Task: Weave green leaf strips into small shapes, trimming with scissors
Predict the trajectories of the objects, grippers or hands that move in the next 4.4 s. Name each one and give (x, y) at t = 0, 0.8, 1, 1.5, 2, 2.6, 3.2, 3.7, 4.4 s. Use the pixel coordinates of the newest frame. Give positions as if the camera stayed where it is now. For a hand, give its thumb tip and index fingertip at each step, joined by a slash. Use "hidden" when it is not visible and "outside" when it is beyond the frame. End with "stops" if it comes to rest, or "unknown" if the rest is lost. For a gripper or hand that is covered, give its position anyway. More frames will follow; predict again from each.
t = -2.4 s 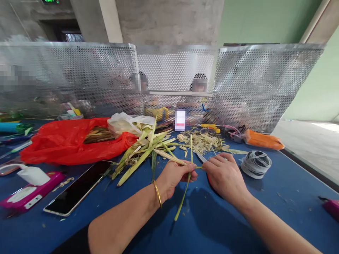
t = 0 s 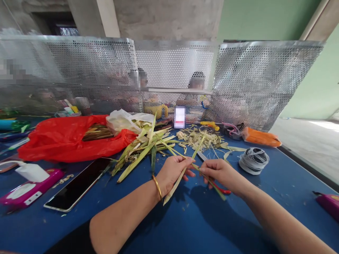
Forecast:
woven green leaf strips: (192, 166) (200, 188) (193, 172) (192, 165) (192, 170) (196, 166) (194, 167) (198, 171) (197, 167)
left hand: (193, 158)/(194, 163) (207, 180)/(205, 194) (196, 165)/(199, 174) (194, 162)/(199, 165) (201, 168)/(199, 168) (198, 165)/(199, 163) (200, 168)/(198, 168) (207, 174)/(204, 176) (201, 167)/(198, 166)
right hand: (198, 167)/(202, 176) (206, 157)/(208, 164) (205, 165)/(203, 167) (199, 172)/(197, 175) (191, 182)/(187, 182) (198, 161)/(202, 170) (203, 165)/(197, 167) (201, 164)/(202, 169) (205, 158)/(205, 165)

